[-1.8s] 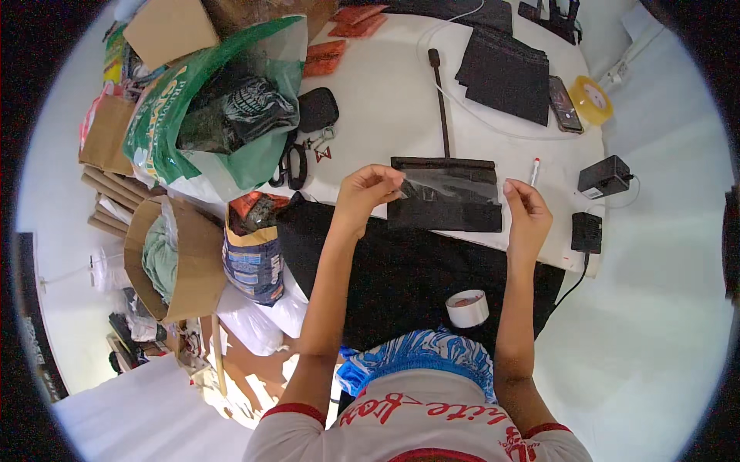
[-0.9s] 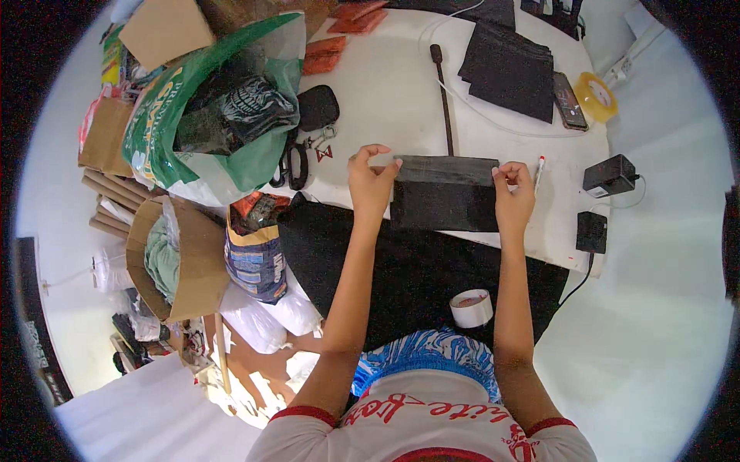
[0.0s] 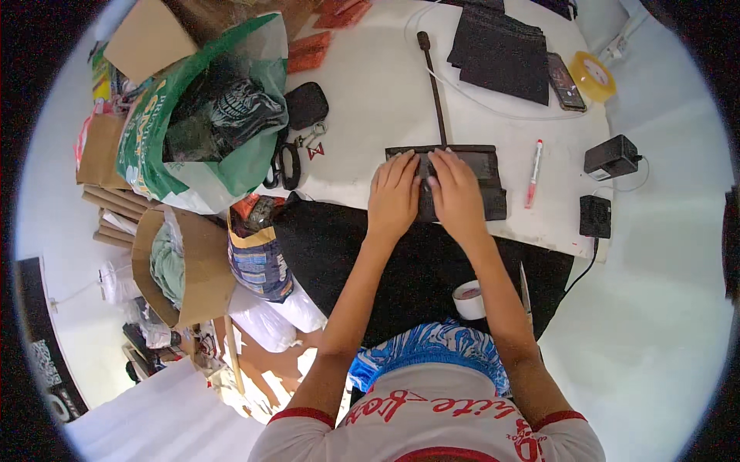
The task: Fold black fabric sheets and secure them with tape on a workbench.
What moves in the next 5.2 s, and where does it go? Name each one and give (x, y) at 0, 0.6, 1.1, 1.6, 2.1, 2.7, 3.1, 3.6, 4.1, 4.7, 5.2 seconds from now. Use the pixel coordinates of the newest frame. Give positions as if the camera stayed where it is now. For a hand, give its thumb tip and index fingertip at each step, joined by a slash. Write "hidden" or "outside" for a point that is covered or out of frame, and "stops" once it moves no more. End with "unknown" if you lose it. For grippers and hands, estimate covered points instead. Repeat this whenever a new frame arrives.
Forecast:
folded black sheet packet: (430, 185) (455, 190) (479, 228) (414, 295) (379, 318) (380, 333) (372, 337) (379, 348) stops
clear tape strip: (444, 165) (449, 168) (454, 215) hidden hidden hidden hidden hidden hidden hidden hidden
left hand: (418, 177)/(417, 154) (390, 175)/(374, 164) (423, 237)/(417, 226) (390, 282)/(394, 282) (367, 313)/(366, 308) (362, 325)/(363, 315) (343, 326)/(347, 331) (336, 329)/(346, 322) (336, 351)/(349, 346) (342, 345)/(333, 344) (334, 357)/(336, 359)
right hand: (437, 178)/(436, 155) (498, 233)/(502, 216) (474, 264)/(513, 224) (425, 297)/(421, 285) (396, 309)/(390, 305) (394, 322)/(397, 319) (397, 319)/(404, 327) (411, 329)/(398, 326) (412, 335)/(402, 335) (398, 339)/(413, 338) (401, 342)/(411, 343)

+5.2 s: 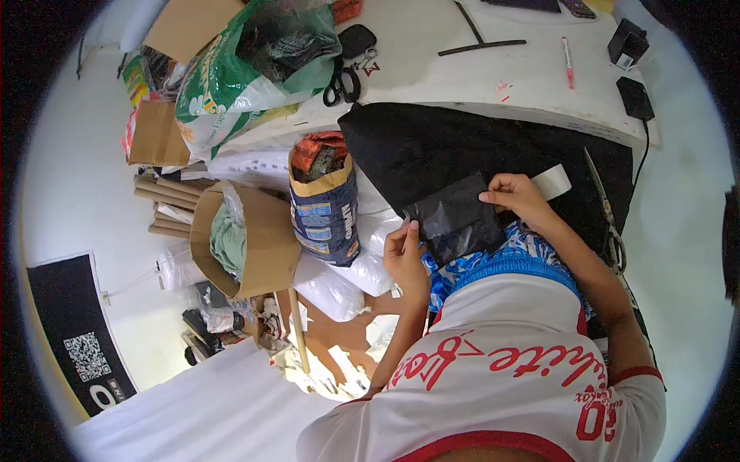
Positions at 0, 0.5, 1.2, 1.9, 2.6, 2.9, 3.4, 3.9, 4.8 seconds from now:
folded black sheet packet: (456, 219) (459, 220) (469, 186) (497, 86) (492, 77) (488, 68) (498, 71) stops
white tape roll: (552, 182) (552, 182) (552, 182) (552, 182) (552, 182) (552, 182) (552, 182) (550, 184) (562, 162)
T-shaped metal wrench: (473, 28) (473, 28) (473, 28) (473, 28) (465, 16) (466, 14) (474, 21) (479, 28) (479, 28)
left hand: (410, 224)/(412, 230) (423, 234)/(425, 240) (435, 183)/(432, 175) (490, 75)/(492, 57) (511, 77)/(505, 58) (507, 64)/(504, 49) (513, 67)/(510, 58) (536, 187)/(538, 161) (546, 135)/(545, 134)
right hand: (481, 196)/(492, 199) (486, 194)/(493, 198) (506, 158)/(518, 155) (524, 67)/(525, 64) (472, 26)/(485, 28) (472, 25)/(486, 29) (482, 36)/(492, 36) (574, 177)/(560, 156) (560, 187)/(565, 150)

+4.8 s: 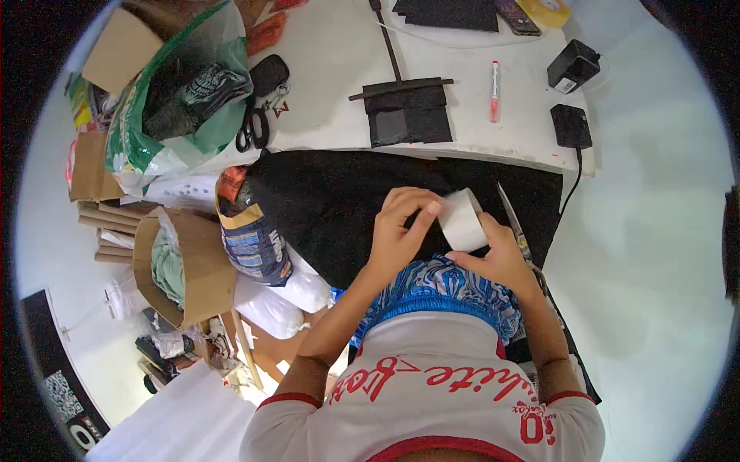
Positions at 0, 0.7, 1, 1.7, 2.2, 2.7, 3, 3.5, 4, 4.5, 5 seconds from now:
white tape roll: (462, 221) (446, 243) (447, 241) (444, 224) (451, 221) (436, 226) (444, 228) (443, 217) (444, 216) (444, 221) (449, 214)
large metal scissors: (519, 237) (519, 237) (519, 237) (519, 237) (523, 236) (536, 248) (548, 243) (536, 223) (513, 219) stops
clear tape strip: hidden hidden (429, 279) (413, 238) (489, 235) (470, 258) (475, 265) (457, 254) (457, 253) (461, 254) (462, 247)
left hand: (436, 208)/(436, 206) (403, 260)/(403, 250) (397, 271)/(404, 257) (383, 194)/(401, 189) (482, 230)/(486, 216) (474, 244)/(481, 229) (473, 248)/(482, 237) (460, 233)/(471, 224) (463, 231)/(475, 224) (468, 231)/(479, 226) (464, 228)/(474, 220)
right hand: (450, 258)/(461, 218) (421, 317)/(435, 283) (427, 286)/(435, 273) (433, 267)/(447, 257) (529, 281)/(535, 267) (537, 317)/(560, 296) (546, 331)/(570, 294) (542, 309)/(563, 270) (528, 297)/(545, 261) (528, 288)/(539, 254) (544, 277)/(538, 253)

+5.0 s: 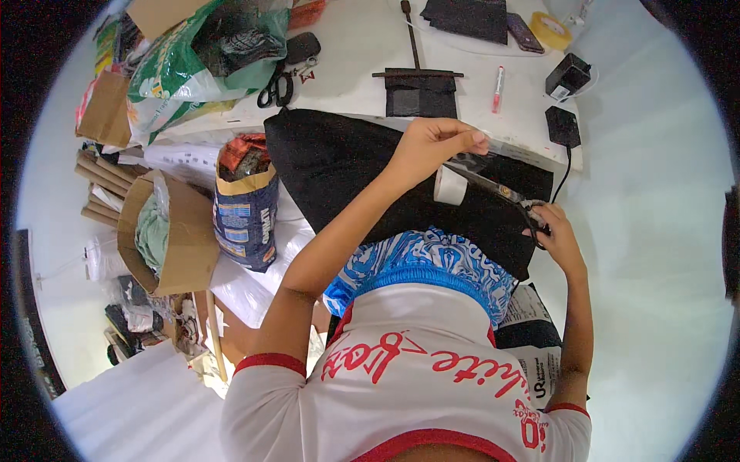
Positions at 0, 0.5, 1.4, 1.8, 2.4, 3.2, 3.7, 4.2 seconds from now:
white tape roll: (450, 185) (451, 175) (452, 174) (467, 184) stops
large metal scissors: (509, 193) (512, 193) (516, 194) (515, 206) (511, 243) (508, 253) (507, 259) (507, 259)
clear tape strip: (473, 158) (460, 141) (469, 140) (475, 145) (486, 137) (457, 91) (494, 111) (454, 98)
left hand: (476, 136)/(483, 139) (454, 116)/(464, 116) (471, 119)/(479, 120) (469, 118)/(478, 120) (460, 94)/(479, 102) (415, 69)/(422, 62) (455, 72)/(466, 86) (418, 72)/(420, 69)
right hand: (539, 235)/(533, 209) (540, 235)/(535, 210) (522, 243)/(538, 215) (519, 251)/(536, 231) (504, 275)/(520, 257) (504, 94)/(503, 100) (516, 76)/(522, 81) (487, 75)/(487, 74)

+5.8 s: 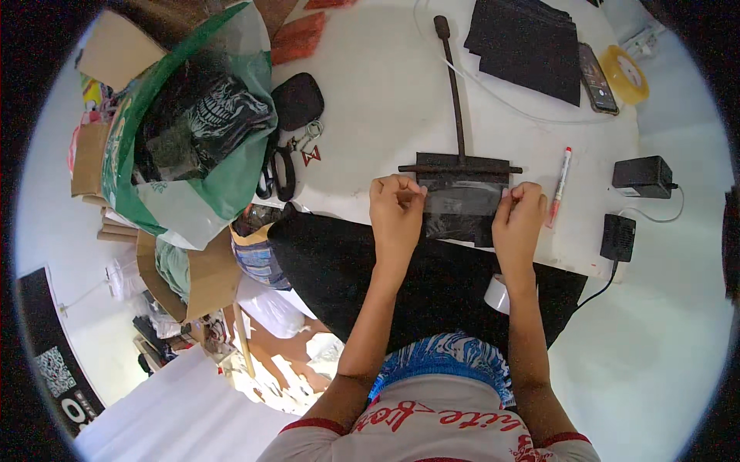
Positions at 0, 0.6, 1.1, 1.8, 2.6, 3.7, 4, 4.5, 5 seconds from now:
folded black sheet packet: (460, 201) (460, 201) (460, 201) (469, 207) (500, 192) (546, 239) stops
red and white marker: (561, 185) (561, 185) (561, 185) (561, 185) (615, 261) (661, 275) (587, 227) (582, 228) (589, 227)
red marker cap: (553, 214) (553, 214) (553, 214) (568, 235) (585, 264) (505, 249) (518, 222) stops
left hand: (419, 191)/(413, 190) (461, 215)/(462, 186) (451, 218)/(425, 186) (428, 211)/(410, 209) (521, 293)/(515, 293) (536, 296)/(525, 275) (534, 261)/(541, 223) (532, 251)/(537, 216) (532, 253)/(537, 218)
right hand: (511, 194)/(517, 195) (478, 215)/(478, 184) (477, 222)/(508, 191) (537, 225)/(545, 211) (621, 287)/(618, 286) (663, 294)/(671, 280) (586, 226)/(591, 228) (571, 217)/(579, 227) (579, 216)/(585, 229)

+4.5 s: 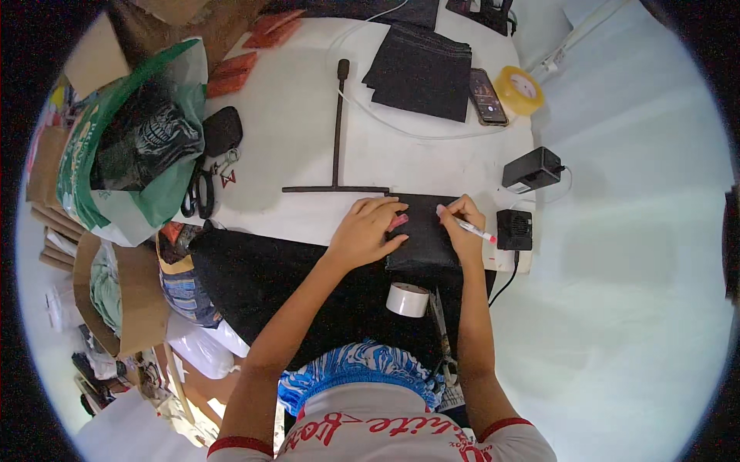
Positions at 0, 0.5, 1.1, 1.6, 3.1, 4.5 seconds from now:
folded black sheet packet: (423, 231) (423, 231) (423, 231) (423, 231) (323, 302) hidden
red and white marker: (469, 226) (476, 225) (475, 226) (487, 231) (497, 252) (465, 310)
red marker cap: (398, 222) (399, 222) (400, 222) (400, 223) (288, 223) (400, 306)
left hand: (404, 237)/(404, 207) (404, 239)/(404, 208) (404, 239)/(405, 208) (402, 239)/(403, 210) (300, 303)/(281, 261) (401, 336)/(396, 312)
right hand: (441, 207)/(450, 215) (449, 205)/(456, 216) (450, 205)/(459, 218) (464, 205)/(468, 219) (484, 225)/(486, 239) (471, 298)/(429, 314)

